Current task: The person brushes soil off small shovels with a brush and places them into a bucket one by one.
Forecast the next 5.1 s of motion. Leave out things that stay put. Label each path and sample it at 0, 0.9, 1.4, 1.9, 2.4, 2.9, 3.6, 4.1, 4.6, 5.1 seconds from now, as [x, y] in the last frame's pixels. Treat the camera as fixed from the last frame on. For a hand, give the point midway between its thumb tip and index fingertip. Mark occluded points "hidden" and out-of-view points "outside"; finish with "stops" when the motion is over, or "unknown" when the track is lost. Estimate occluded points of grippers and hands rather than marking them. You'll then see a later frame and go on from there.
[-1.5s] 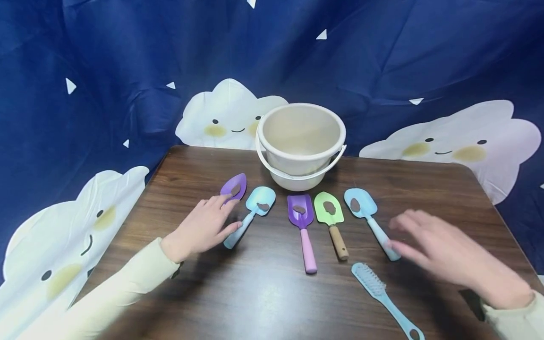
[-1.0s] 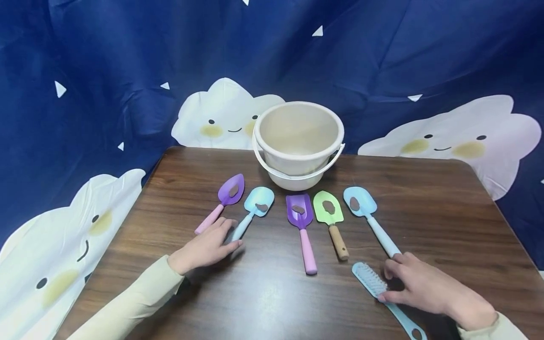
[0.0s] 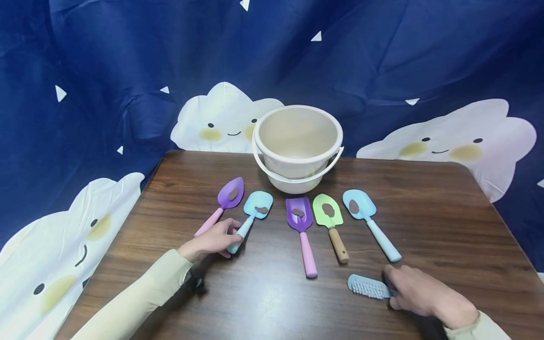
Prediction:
light blue scrub brush: [385, 292] [372, 268] [344, 223] [315, 208] [286, 211] [281, 211] [279, 205] [276, 199] [278, 196] [278, 188]
left hand: [249, 234] [257, 240] [258, 242] [258, 243] [266, 244] [265, 246] [264, 248] [263, 249] stops
right hand: [395, 295] [387, 272] [358, 229] [331, 210] [302, 213] [295, 214] [292, 206] [291, 200] [291, 196] [290, 190]

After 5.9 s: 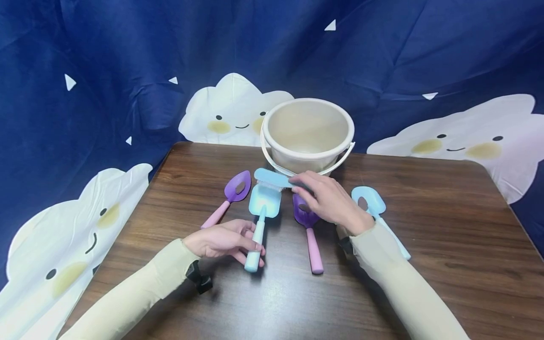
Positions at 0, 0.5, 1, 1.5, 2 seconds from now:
light blue scrub brush: [285, 181] [277, 208] [279, 203] [285, 192] [284, 194]
right hand: [297, 186] [290, 210] [292, 205] [298, 195] [296, 197]

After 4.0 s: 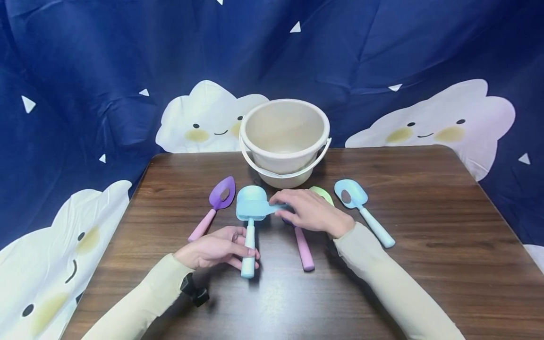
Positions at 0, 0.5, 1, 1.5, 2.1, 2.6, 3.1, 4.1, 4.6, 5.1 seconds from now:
light blue scrub brush: [268, 209] [268, 199] [270, 191] [266, 209] [269, 197] [274, 189] [279, 187] [276, 196] [265, 210] [265, 205]
left hand: [262, 247] [263, 251] [263, 251] [262, 245] [262, 250] [257, 252] [257, 248] [255, 237] [265, 237] [266, 247]
right hand: [280, 209] [281, 199] [282, 193] [277, 210] [281, 198] [286, 192] [289, 190] [286, 199] [277, 210] [277, 206]

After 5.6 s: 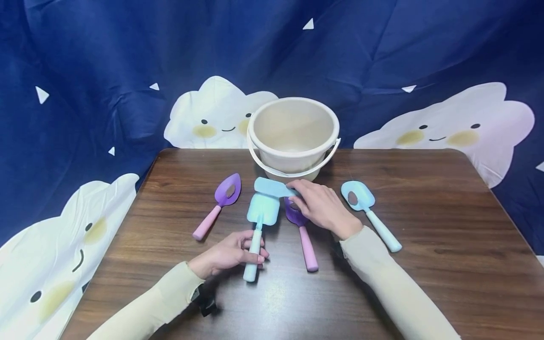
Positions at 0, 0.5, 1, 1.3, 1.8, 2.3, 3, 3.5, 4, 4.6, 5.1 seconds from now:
light blue shovel: [259, 227] [251, 223] [249, 219] [252, 223] [257, 224] [259, 225] [256, 227] [250, 223] [254, 225] stops
light blue scrub brush: [283, 190] [275, 210] [275, 206] [282, 194] [272, 203] [268, 210] [281, 189] [273, 210] [284, 193] [264, 216] [268, 208]
right hand: [294, 193] [288, 213] [287, 209] [293, 197] [285, 207] [286, 217] [296, 200] [285, 214] [295, 198] [279, 218] [283, 212]

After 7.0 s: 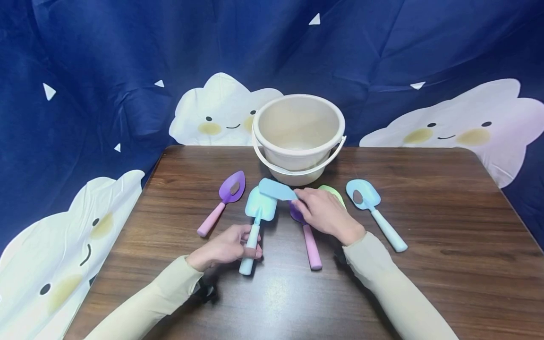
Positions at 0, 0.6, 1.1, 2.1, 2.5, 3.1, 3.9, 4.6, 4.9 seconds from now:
light blue shovel: [257, 222] [261, 224] [259, 226] [246, 179] [259, 159] [269, 154] [272, 146] [310, 134] [310, 134]
light blue scrub brush: [288, 193] [274, 203] [289, 195] [300, 206] [299, 206] stops
left hand: [266, 250] [266, 254] [261, 256] [257, 207] [272, 183] [277, 166] [265, 147] [247, 172] [234, 184]
right hand: [300, 203] [286, 208] [302, 207] [311, 215] stops

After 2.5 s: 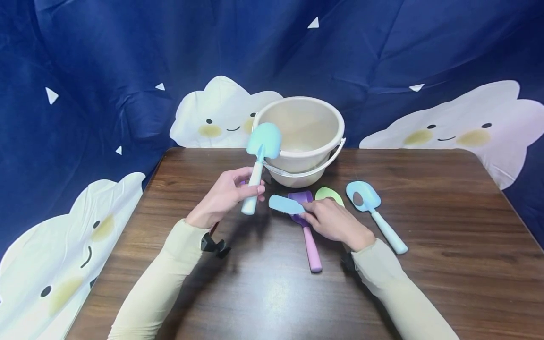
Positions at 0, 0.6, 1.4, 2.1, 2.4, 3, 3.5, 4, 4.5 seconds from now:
light blue shovel: [259, 161] [269, 156] [272, 148] [309, 136] stops
left hand: [272, 185] [277, 168] [264, 149] [247, 174] [234, 185] [226, 209] [226, 216] [231, 217] [234, 212]

